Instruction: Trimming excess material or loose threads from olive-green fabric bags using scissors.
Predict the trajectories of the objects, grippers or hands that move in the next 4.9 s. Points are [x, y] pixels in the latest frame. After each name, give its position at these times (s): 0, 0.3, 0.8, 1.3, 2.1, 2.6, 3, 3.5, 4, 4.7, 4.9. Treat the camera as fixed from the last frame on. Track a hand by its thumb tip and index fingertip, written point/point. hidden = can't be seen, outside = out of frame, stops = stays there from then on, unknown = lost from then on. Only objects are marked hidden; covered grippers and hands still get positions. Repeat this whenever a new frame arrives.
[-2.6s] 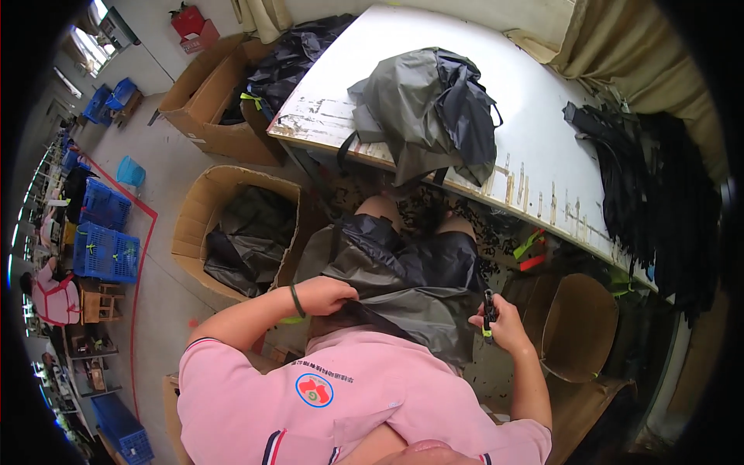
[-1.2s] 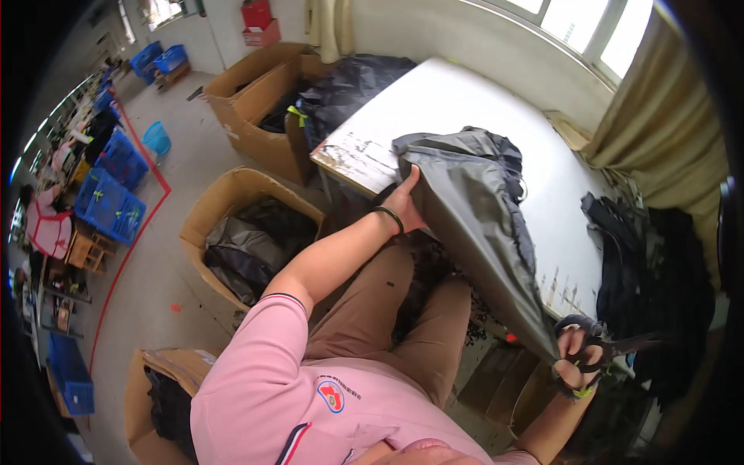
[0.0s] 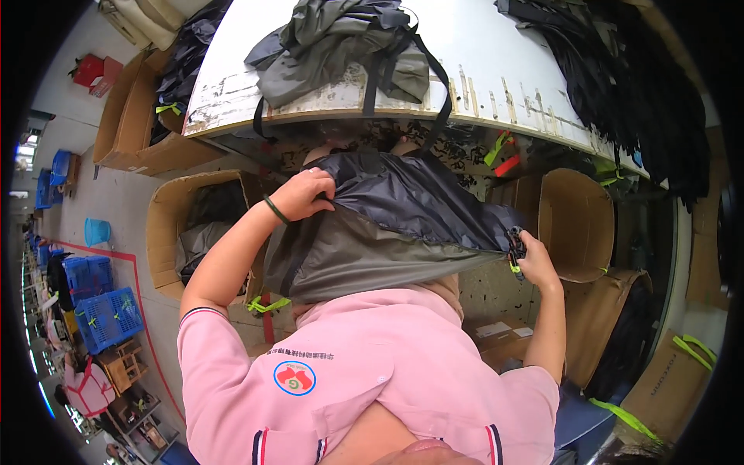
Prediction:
black scissors with neon-green ribbon: [515, 244] [508, 234] [444, 207] [361, 204] [365, 208] [367, 216] [456, 234] [466, 220] [465, 215] [426, 155] [411, 71]
olive-green and black fabric bag: [389, 230] [386, 239] [355, 240] [342, 250] [338, 252] [337, 255] [343, 221] [345, 210] [363, 216] [309, 230] [216, 245]
left hand: [331, 210]/[326, 198] [302, 215]/[292, 209] [311, 222]/[314, 206] [316, 220]/[322, 210] [317, 227]/[323, 217] [317, 230]/[324, 220] [295, 169]/[296, 158] [386, 251]/[383, 237] [367, 213]/[368, 217] [253, 242]/[256, 238] [188, 277]/[186, 275]
right hand: [518, 257]/[518, 245] [510, 247]/[510, 234] [434, 228]/[455, 206] [376, 232]/[392, 199] [377, 239]/[399, 206] [377, 243]/[397, 212] [447, 250]/[457, 233] [453, 235]/[460, 227] [445, 226]/[456, 217] [407, 173]/[419, 165] [393, 89]/[413, 81]

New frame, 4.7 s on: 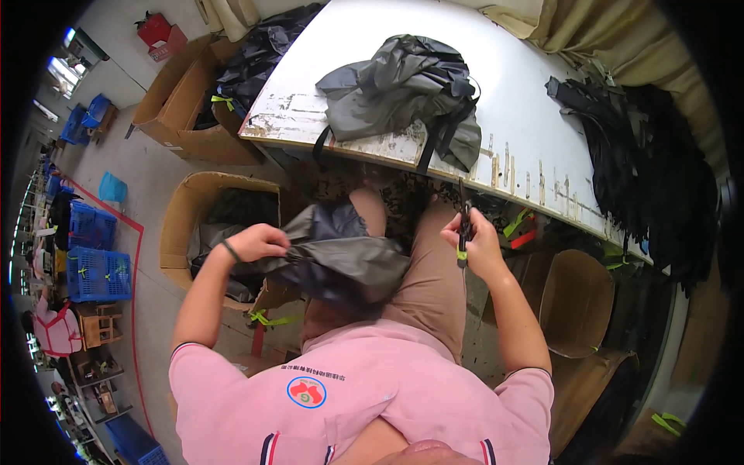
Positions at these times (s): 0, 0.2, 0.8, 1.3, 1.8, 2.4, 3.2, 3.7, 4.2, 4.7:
black scissors with neon-green ribbon: [464, 221] [468, 141] outside hidden [519, 322] [480, 304] [440, 266] [377, 258] [386, 263] [377, 269]
olive-green and black fabric bag: [337, 262] [237, 249] [213, 252] stops
olive-green and black fabric bag: [407, 81] [407, 81] [420, 11] [561, 193] [394, 283] [388, 283] [381, 283] [365, 283] [367, 288] [365, 292]
left hand: [282, 259]/[284, 255] [201, 270]/[199, 267] [319, 161]/[303, 125] [356, 116]/[371, 99] [317, 322]/[326, 302] [326, 280]/[328, 272] [328, 266]/[331, 253] [335, 270]/[339, 260] [335, 274]/[341, 255] [338, 283]/[349, 255]
right hand: [444, 233]/[456, 228] [449, 154]/[468, 150] outside unknown

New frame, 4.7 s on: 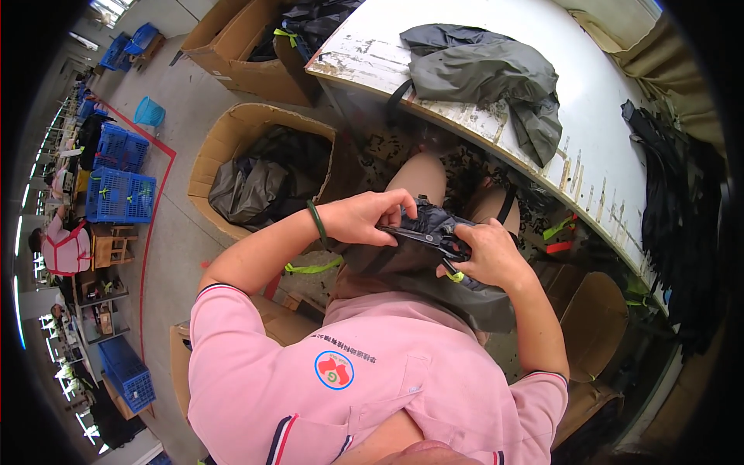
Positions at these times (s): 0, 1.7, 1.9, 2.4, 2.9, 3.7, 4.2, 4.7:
black scissors with neon-green ribbon: [435, 241] [564, 269] [551, 262] [540, 259] [548, 149] [651, 192] [696, 365] hidden
olive-green and black fabric bag: [421, 263] [426, 237] [428, 231] [435, 228] [319, 181] [265, 190] stops
olive-green and black fabric bag: [472, 64] [472, 64] [472, 64] [472, 64] [472, 64] [496, 83] [386, 72] [430, 123]
olive-green and black fabric bag: [537, 133] [537, 133] [537, 133] [537, 133] [537, 133] [583, 178] [613, 278] [635, 172]
left hand: [393, 246]/[410, 219] [368, 178]/[362, 192] [349, 170]/[339, 180] [363, 185]/[367, 156] [243, 191]/[248, 180] [440, 72]/[452, 66] [289, 61]/[304, 47] outside
right hand: [441, 275]/[468, 251] [546, 279]/[557, 275] [535, 271]/[547, 267] [528, 265]/[538, 262] [534, 164]/[549, 161] [637, 197]/[644, 198] [685, 332]/[692, 336] unknown

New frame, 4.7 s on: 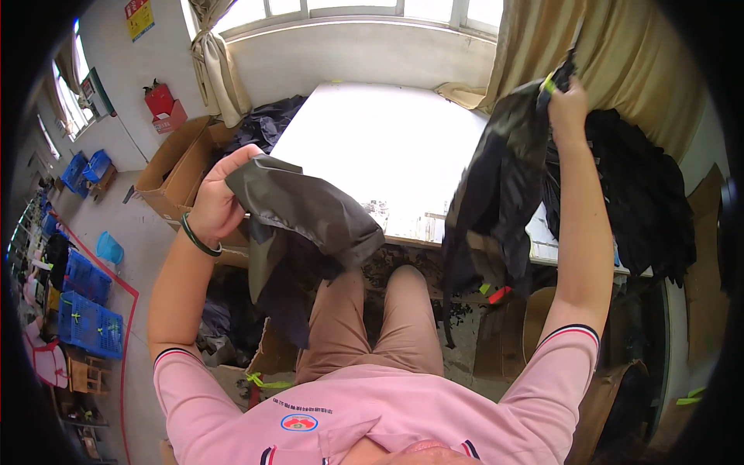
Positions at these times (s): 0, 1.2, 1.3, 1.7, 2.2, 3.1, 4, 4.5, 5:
black scissors with neon-green ribbon: [565, 67] [376, 272] [373, 275] [461, 212] [483, 330] [438, 324] [448, 286] [444, 311] [429, 305]
olive-green and black fabric bag: [302, 232] [266, 239] [264, 247] [280, 277] [360, 333] [357, 328] [348, 308] [370, 303] [372, 305]
olive-green and black fabric bag: [498, 192] [416, 164] stops
left hand: [251, 171]/[261, 163] [161, 208]/[179, 212] [154, 219]/[172, 223] [151, 292]/[159, 291] [296, 337]/[302, 322] [324, 306]/[323, 304] [328, 275]/[323, 260] [381, 297]/[384, 297] [371, 287]/[380, 286]
right hand: [546, 85]/[550, 81] [356, 278]/[367, 280] [351, 281]/[362, 281] [434, 224]/[444, 215] [464, 343]/[476, 336] [434, 336]/[440, 325] [442, 302]/[445, 293] [425, 322]/[438, 315] [411, 312]/[423, 306]

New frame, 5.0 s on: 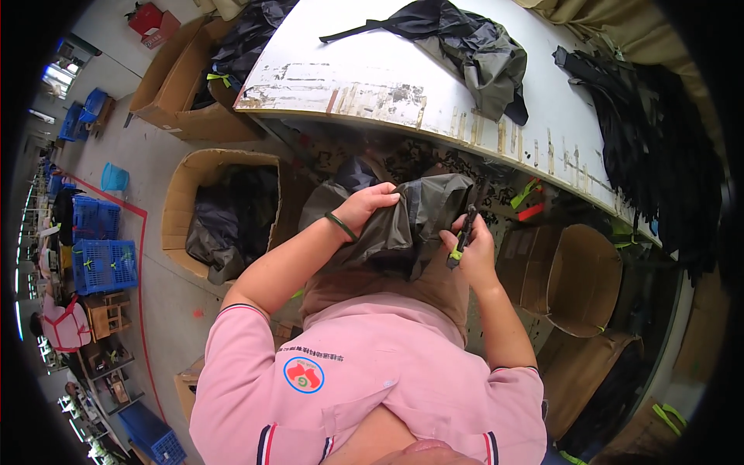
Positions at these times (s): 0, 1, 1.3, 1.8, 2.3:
black scissors with neon-green ribbon: [466, 229] [550, 262] [520, 271] [435, 241] [500, 239]
olive-green and black fabric bag: [395, 219] [411, 232] [404, 232] [368, 223] [382, 228]
left hand: [396, 197]/[408, 196] [416, 250]/[414, 240] [414, 255]/[413, 240] [408, 247]/[408, 242] [434, 261]/[444, 240]
right hand: [443, 234]/[459, 228] [506, 276]/[519, 268] [501, 275]/[513, 274] [453, 252]/[458, 243] [472, 256]/[485, 252]

